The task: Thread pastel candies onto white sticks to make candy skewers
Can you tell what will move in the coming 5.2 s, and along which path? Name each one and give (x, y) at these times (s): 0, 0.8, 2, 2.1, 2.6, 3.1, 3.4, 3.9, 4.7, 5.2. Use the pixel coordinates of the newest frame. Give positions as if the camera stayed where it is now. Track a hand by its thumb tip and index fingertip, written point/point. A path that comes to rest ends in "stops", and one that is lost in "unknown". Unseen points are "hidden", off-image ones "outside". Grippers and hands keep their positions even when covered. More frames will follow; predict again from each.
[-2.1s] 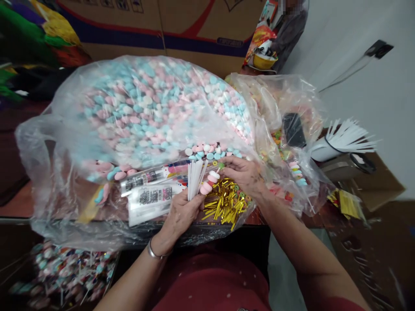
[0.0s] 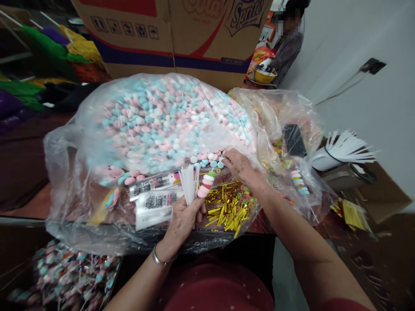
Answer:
candy skewer on a white stick: (205, 188) (206, 188) (209, 188) (208, 189) (206, 186) (210, 183) (210, 183) (210, 181) (309, 182) (298, 180)
white and blue pastel candy: hidden (218, 165) (218, 173) (216, 174) (212, 171) (220, 168) (219, 167) (217, 168) hidden hidden
left hand: (203, 195)/(202, 210) (204, 196)/(203, 210) (206, 196)/(203, 210) (206, 196)/(202, 209) (204, 194)/(202, 208) (206, 198)/(204, 206) (205, 198)/(204, 208) (206, 200)/(203, 208) (208, 199)/(205, 204) (208, 198)/(206, 201)
right hand: (221, 161)/(217, 160) (218, 169)/(215, 163) (220, 175)/(215, 169) (219, 176)/(214, 171) (214, 182)/(216, 161) (207, 188)/(213, 171) (218, 178)/(228, 157) (201, 191)/(210, 170) (310, 188)/(305, 181) (304, 182)/(302, 182)

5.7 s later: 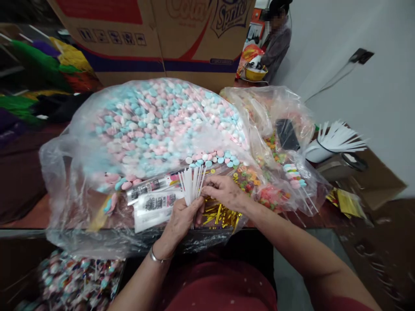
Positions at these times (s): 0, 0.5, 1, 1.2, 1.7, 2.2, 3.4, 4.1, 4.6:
bundle of white sticks: (191, 187) (183, 185) (181, 183) (179, 183) (184, 184) (184, 184) (195, 183) stops
candy skewer on a white stick: (202, 181) (201, 179) (198, 178) (193, 178) (200, 181) (200, 181) (208, 184) stops
white and pink pastel candy: hidden hidden hidden hidden (221, 172) (219, 172) (214, 166) (212, 167) (211, 170)
left hand: (203, 197)/(202, 211) (197, 193)/(201, 206) (195, 191)/(194, 201) (195, 190)/(195, 192) (198, 193)/(199, 196) (199, 194)/(198, 197) (204, 196)/(204, 200) stops
right hand: (204, 188)/(204, 192) (200, 184)/(204, 189) (205, 165)/(201, 166) (209, 158)/(203, 156) (225, 161)/(223, 161) (224, 171)/(220, 172) (213, 169)/(213, 164) (212, 170)/(213, 164) (212, 173)/(207, 170)

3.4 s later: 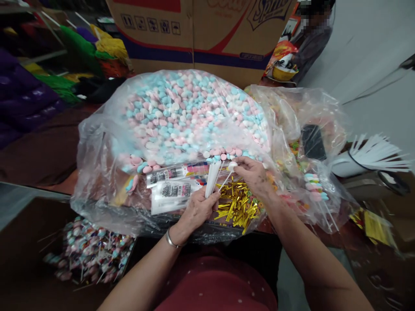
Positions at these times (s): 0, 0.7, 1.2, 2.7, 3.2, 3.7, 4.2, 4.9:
bundle of white sticks: (212, 179) (211, 177) (211, 178) (203, 177) (204, 177) (204, 178) (209, 178) (204, 177)
candy skewer on a white stick: (225, 181) (223, 180) (222, 180) (217, 181) stops
white and pink pastel candy: (233, 165) (231, 165) (230, 168) (216, 181) (217, 181) (217, 181) (220, 183) (216, 186)
yellow candy ring: hidden hidden hidden hidden hidden (231, 166) (229, 167) (219, 181)
left hand: (220, 193)/(219, 197) (218, 192)/(218, 195) (218, 192)/(218, 197) (217, 190)/(213, 195) (217, 190)/(213, 195) (217, 190)/(214, 195) (217, 191)/(215, 201) (215, 190)/(212, 202)
right hand: (232, 167)/(232, 163) (231, 169)/(232, 163) (231, 172)/(226, 168) (251, 173)/(250, 176) (229, 169)/(223, 171) (232, 169)/(228, 170) (229, 168)/(228, 166) (230, 173)/(221, 169)

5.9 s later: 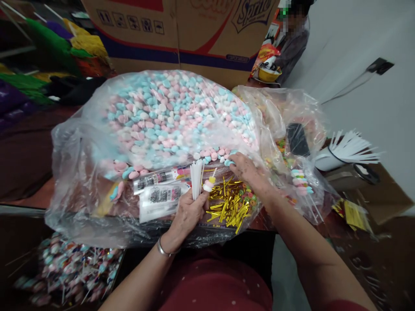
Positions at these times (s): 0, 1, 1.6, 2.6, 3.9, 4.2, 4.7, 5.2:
blue pastel candy: (229, 162) (221, 173) (224, 167) (221, 171) (215, 178) stops
right hand: (232, 165)/(227, 162) (222, 174)/(222, 176) (223, 170)/(224, 164) (226, 171)/(216, 166) (249, 175)/(246, 178) (246, 187)/(248, 192) (252, 181)/(249, 182) (247, 180)/(245, 183)

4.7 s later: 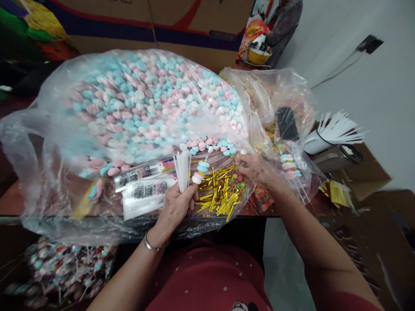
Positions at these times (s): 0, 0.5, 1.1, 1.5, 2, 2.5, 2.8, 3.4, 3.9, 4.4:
bundle of white sticks: (183, 171) (183, 171) (184, 171) (195, 172) (193, 173) (183, 171) (183, 170) (184, 171) (185, 171) (188, 170)
candy skewer on a white stick: (199, 175) (199, 174) (201, 175) (207, 177) (205, 177) (199, 175) stops
yellow candy ring: (200, 173) (200, 173) (202, 174) (208, 176) (207, 175) (200, 175) stops
blue pastel candy: (203, 167) (203, 166) (205, 168) (212, 171) (210, 170) (202, 170) stops
green candy ring: hidden hidden hidden (220, 160) (214, 164) (205, 165) (205, 164) (205, 163) (206, 164) (208, 165)
right hand: (241, 168)/(239, 169) (237, 168)/(235, 170) (239, 170)/(236, 169) (219, 162)/(219, 159) (216, 166)/(211, 163) (219, 159)/(213, 154) (229, 153)/(223, 152) (227, 150)/(222, 147) (223, 156)/(218, 154) (215, 155)/(217, 150)

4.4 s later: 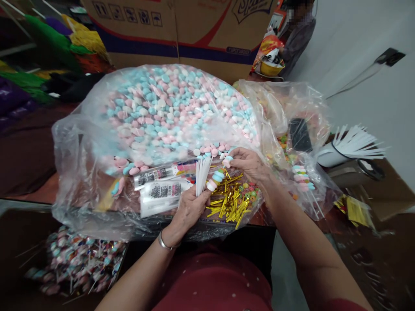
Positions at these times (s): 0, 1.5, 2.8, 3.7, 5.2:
bundle of white sticks: (202, 175) (198, 176) (198, 178) (197, 179) (185, 179)
candy skewer on a white stick: (214, 181) (212, 179) (223, 177) (333, 170) (323, 181)
white pastel candy: (228, 162) (216, 168) (226, 162) hidden hidden
left hand: (211, 189)/(207, 203) (208, 188)/(204, 199) (213, 193)/(209, 197) (212, 190)/(210, 194) (202, 172)/(202, 183)
right hand: (228, 162)/(230, 158) (219, 172)/(210, 165) (226, 169)/(223, 155) (317, 169)/(318, 154) (207, 223)/(210, 215)

